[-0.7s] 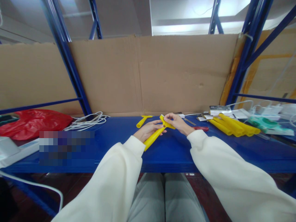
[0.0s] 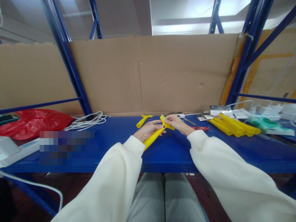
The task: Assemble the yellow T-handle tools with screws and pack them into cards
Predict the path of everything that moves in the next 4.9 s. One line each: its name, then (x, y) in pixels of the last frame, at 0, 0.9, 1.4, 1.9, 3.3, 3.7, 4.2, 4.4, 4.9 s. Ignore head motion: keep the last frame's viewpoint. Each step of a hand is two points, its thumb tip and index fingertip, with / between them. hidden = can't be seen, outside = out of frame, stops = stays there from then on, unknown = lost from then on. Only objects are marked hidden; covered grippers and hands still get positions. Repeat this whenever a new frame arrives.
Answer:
yellow T-handle scraper: (156, 134) (156, 134) (155, 132) (149, 128) stops
red-handled screwdriver: (194, 128) (194, 128) (194, 128) (186, 127) (183, 123) (182, 123) (181, 123) stops
left hand: (164, 127)/(164, 120) (165, 127)/(166, 120) (161, 124)/(161, 116) (153, 119)/(150, 113) (155, 125)/(155, 118) stops
right hand: (160, 120)/(164, 120) (162, 120)/(166, 122) (166, 118)/(167, 117) (188, 125)/(189, 126) (183, 126)/(188, 125) (182, 126)/(188, 125) (183, 125)/(185, 127) (181, 128)/(184, 127) (182, 126)/(182, 126)

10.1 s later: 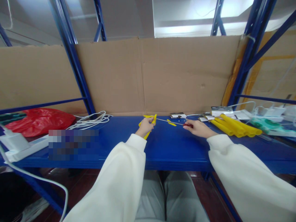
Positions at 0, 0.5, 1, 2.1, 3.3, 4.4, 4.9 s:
red-handled screwdriver: (182, 125) (182, 124) (182, 125) (184, 126) (191, 128) (186, 126) (186, 126)
right hand: (183, 126)/(184, 126) (183, 126)/(185, 127) (184, 127)/(185, 128) (186, 127)/(186, 129) (194, 127)/(193, 128) (182, 117)/(183, 116) (181, 115)/(182, 114)

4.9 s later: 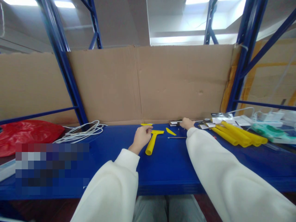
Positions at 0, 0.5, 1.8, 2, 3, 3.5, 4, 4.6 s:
yellow T-handle scraper: (152, 141) (152, 141) (148, 134) (147, 133) (151, 130) (169, 140) (171, 142) (175, 141)
black and white packaging card: (177, 123) (178, 115) (167, 125) (165, 129) (162, 132) (161, 130) (162, 130) (165, 129)
left hand: (148, 130)/(153, 128) (148, 130)/(152, 128) (145, 127)/(149, 126) (142, 126)/(143, 124) (153, 125)/(151, 124) (157, 127)/(157, 126) (152, 123)/(156, 123) (161, 124)/(159, 126)
right hand: (181, 123)/(182, 122) (180, 116)/(184, 114) (174, 125)/(173, 125) (172, 127)/(171, 127) (168, 128)/(169, 129) (168, 127)/(171, 128) (169, 126)/(172, 128) (170, 125)/(173, 127)

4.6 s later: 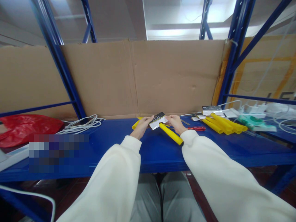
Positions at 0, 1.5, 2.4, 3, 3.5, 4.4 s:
yellow T-handle scraper: (167, 131) (166, 134) (165, 132) (216, 108) (210, 115) (210, 117)
black and white packaging card: (158, 120) (152, 123) (151, 121) (208, 91) (205, 108) (204, 109)
left hand: (154, 116)/(153, 118) (149, 123)/(145, 119) (146, 119)/(143, 118) (147, 120)/(145, 118) (147, 121)/(147, 119) (148, 122)/(148, 119)
right hand: (163, 117)/(166, 119) (157, 133)/(154, 124) (158, 130)/(151, 127) (206, 103)/(202, 98) (206, 115)/(203, 113) (204, 117)/(203, 114)

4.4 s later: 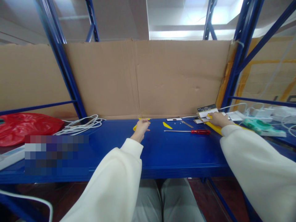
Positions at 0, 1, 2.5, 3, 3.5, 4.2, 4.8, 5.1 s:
yellow T-handle scraper: (215, 120) (221, 122) stops
yellow T-handle scraper: (140, 123) (141, 124) (143, 131) (144, 133) (145, 133) (147, 133) stops
metal scraper blade: (187, 124) (187, 124) (186, 123) (186, 123) (178, 124) (163, 125) (161, 128) (161, 129)
left hand: (150, 123)/(150, 120) (140, 128)/(141, 124) (146, 131)/(149, 125) (148, 132)/(152, 124) (152, 132)/(155, 126) (154, 132)/(157, 127) (156, 132)/(160, 124) (156, 132)/(161, 128)
right hand: (208, 119)/(207, 117) (189, 123)/(185, 125) (187, 126)/(191, 124) (187, 127)/(190, 124) unknown

